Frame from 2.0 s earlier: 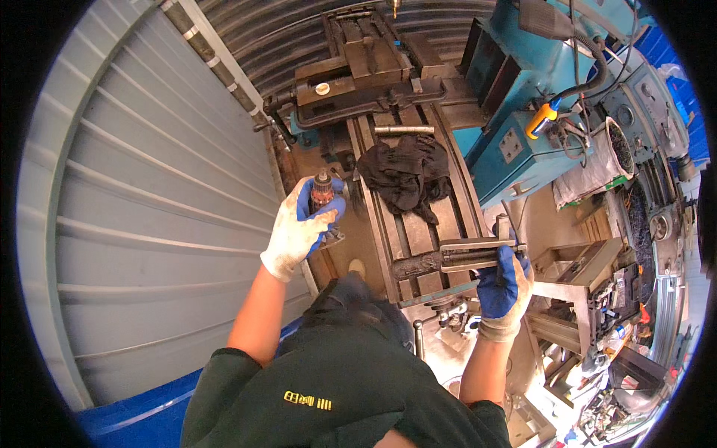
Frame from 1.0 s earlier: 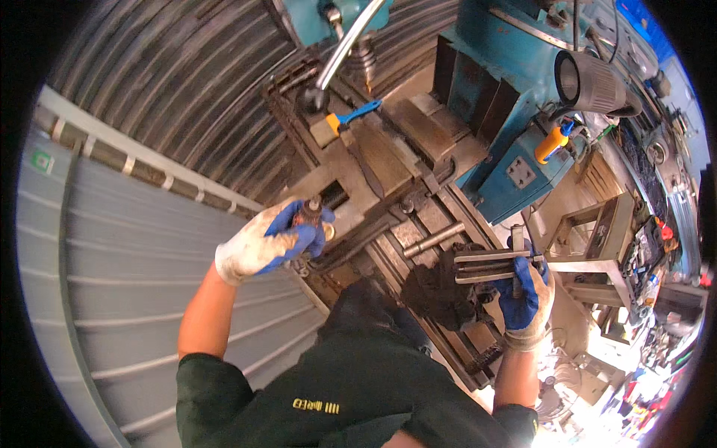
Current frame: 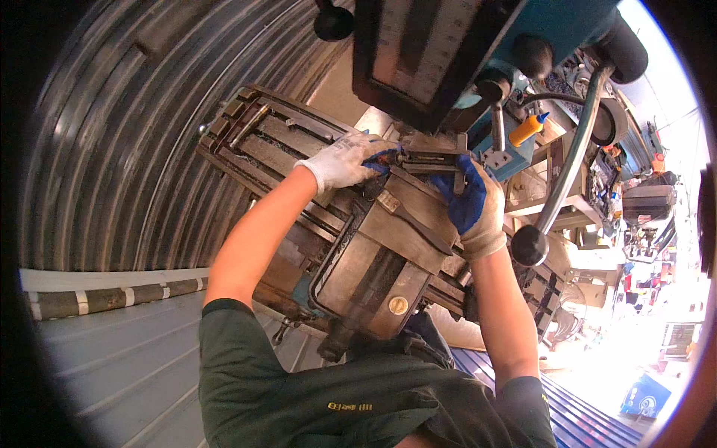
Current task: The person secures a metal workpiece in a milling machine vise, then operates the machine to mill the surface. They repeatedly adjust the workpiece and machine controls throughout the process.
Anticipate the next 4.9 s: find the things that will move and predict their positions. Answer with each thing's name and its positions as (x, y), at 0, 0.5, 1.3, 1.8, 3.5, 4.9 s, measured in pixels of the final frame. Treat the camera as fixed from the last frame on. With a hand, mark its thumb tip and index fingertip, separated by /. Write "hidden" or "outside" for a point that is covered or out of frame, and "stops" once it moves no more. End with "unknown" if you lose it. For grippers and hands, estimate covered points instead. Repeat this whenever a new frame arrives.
right hand: (442, 177)/(457, 160) (444, 173)/(454, 160) (454, 172)/(461, 162) (455, 170)/(461, 159) (444, 161)/(447, 165) (445, 166)/(451, 169)

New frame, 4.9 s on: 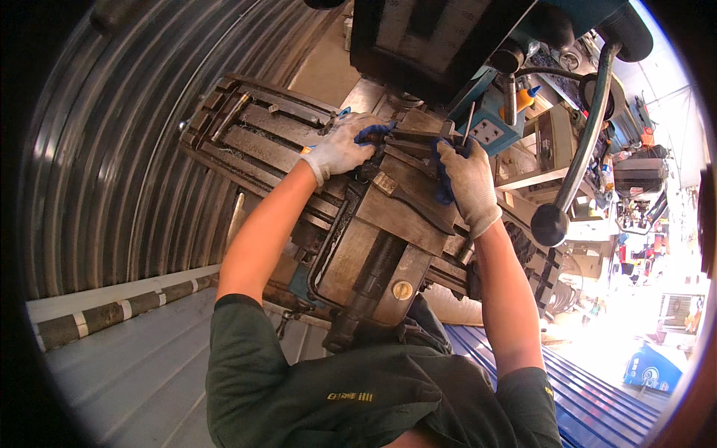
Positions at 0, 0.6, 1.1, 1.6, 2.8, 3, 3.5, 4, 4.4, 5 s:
steel two-jaw bearing puller: (421, 142) (420, 144) (420, 143) (422, 141) (441, 150) (438, 148) (434, 151) stops
black vise handle with ball end: (338, 338) (338, 338) (338, 338) (338, 338) (338, 338) (338, 338) (325, 322) (293, 329) (305, 328) (339, 339)
left hand: (373, 148)/(387, 125) (375, 148)/(383, 119) (381, 146)/(386, 121) (393, 146)/(404, 124) (390, 133)/(406, 126) (395, 136)/(404, 122) (389, 138)/(404, 122) (397, 139)/(405, 125) (394, 140)/(406, 123) (373, 128)/(379, 110)
right hand: (441, 144)/(447, 147) (439, 146)/(445, 145) (433, 155)/(456, 129) (436, 153)/(449, 129) (427, 337)/(426, 325) (385, 350)/(389, 340) (312, 318)/(307, 304) (280, 330)/(270, 314) (290, 332)/(288, 315) (369, 330)/(359, 319)

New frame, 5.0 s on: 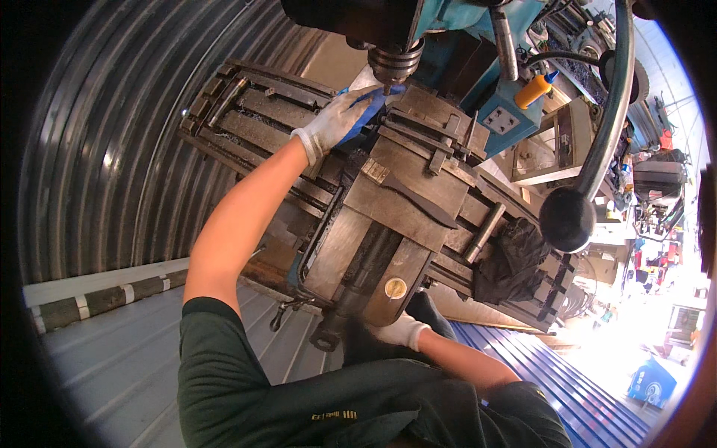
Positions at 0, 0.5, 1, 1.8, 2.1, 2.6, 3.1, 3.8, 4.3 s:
steel two-jaw bearing puller: (430, 137) (430, 137) (431, 136) (427, 132) (423, 132) (422, 131) (423, 125) (419, 120) (435, 129)
left hand: (372, 109)/(380, 91) (369, 111)/(379, 93) (366, 137)/(382, 105) (368, 134)/(383, 111) (367, 136)/(383, 111) (375, 133)/(383, 109) (379, 125)/(390, 102) (373, 121)/(383, 100) (387, 127)/(395, 107)
right hand: (367, 326)/(358, 314) (481, 193)/(499, 149) (443, 167)/(456, 123) (447, 153)/(453, 127) (445, 147)/(452, 119) (440, 153)/(450, 126) (444, 142)/(453, 119) (435, 132)/(445, 111) (475, 142)/(468, 114)

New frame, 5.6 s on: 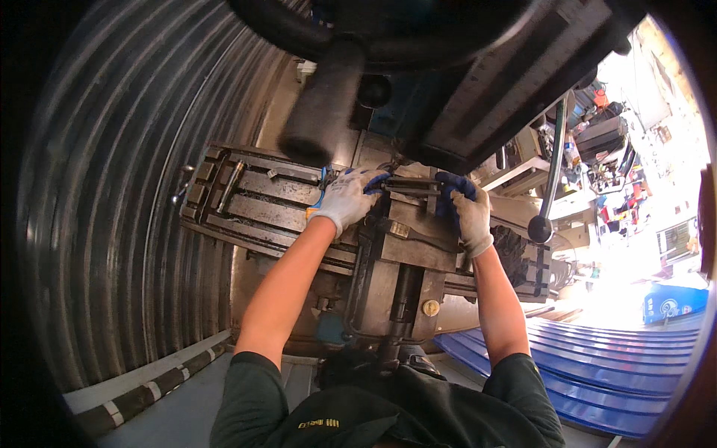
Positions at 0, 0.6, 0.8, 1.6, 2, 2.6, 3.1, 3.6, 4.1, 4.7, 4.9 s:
black vise handle with ball end: (388, 356) (388, 356) (388, 356) (388, 356) (388, 356) (388, 356) (388, 356) (354, 361) (331, 363) (315, 343) (314, 337)
right hand: (452, 192)/(443, 178) (448, 189)/(443, 166) (448, 192)/(444, 167) (443, 195)/(460, 167) (445, 196)/(454, 166) (441, 200)/(446, 171) (450, 240)/(470, 209) (362, 381)/(350, 371) (364, 381)/(364, 375) (350, 364)/(342, 351) (356, 364)/(351, 357)

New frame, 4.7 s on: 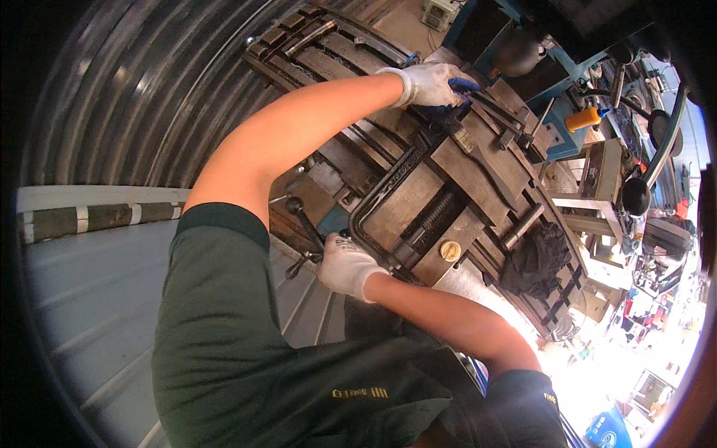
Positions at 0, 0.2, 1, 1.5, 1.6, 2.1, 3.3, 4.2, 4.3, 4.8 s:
black vise handle with ball end: (310, 230) (313, 223) (300, 219) (299, 222) (296, 222) (301, 223) (284, 234) (305, 244) stops
left hand: (466, 104)/(474, 89) (460, 106)/(470, 89) (453, 107)/(467, 91) (454, 107)/(465, 93) (450, 104)/(465, 91) (448, 103)/(462, 90) (451, 102)/(465, 89) stops
right hand: (332, 271)/(332, 253) (337, 274)/(337, 264) (296, 235)/(285, 221) (292, 236)/(280, 223) (295, 241)/(284, 229) (307, 245)/(317, 220) (312, 271)/(297, 244) (311, 275)/(309, 269) stops

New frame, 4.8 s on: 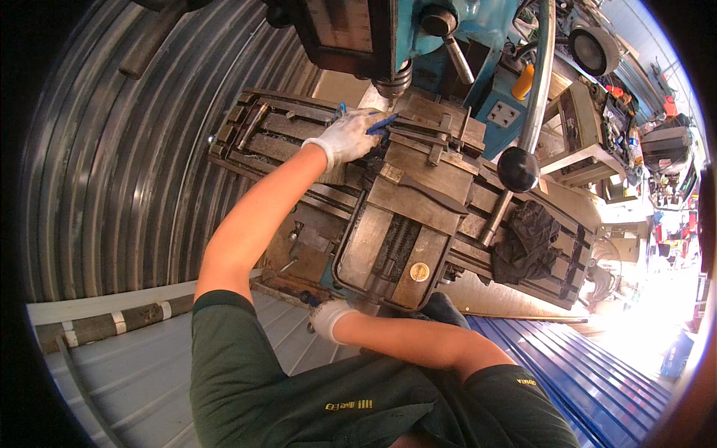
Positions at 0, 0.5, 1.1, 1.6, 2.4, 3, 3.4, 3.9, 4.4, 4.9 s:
motor rotor workpiece with copper windings: hidden hidden hidden hidden hidden hidden hidden (382, 122) (356, 129) (356, 129)
black vise handle with ball end: (315, 302) (314, 303) (303, 300) (296, 288) (291, 296) (281, 299) (297, 359) (295, 352) (294, 335) (325, 335)
left hand: (380, 136)/(392, 112) (377, 135)/(392, 112) (377, 137)/(390, 113) (377, 139)/(390, 116) (377, 145)/(386, 123) (367, 149)/(378, 132) (377, 137)/(387, 116) (384, 137)/(394, 121) (320, 158)/(315, 123) (253, 329)/(283, 321)
right hand: (326, 326)/(324, 322) (324, 326)/(323, 323) (316, 324)/(317, 310) (317, 316)/(307, 304) (267, 303)/(276, 308) (275, 315)/(257, 301) (279, 378)/(267, 356) (277, 369)/(269, 347) (285, 360)/(270, 347) (363, 356)/(344, 316)

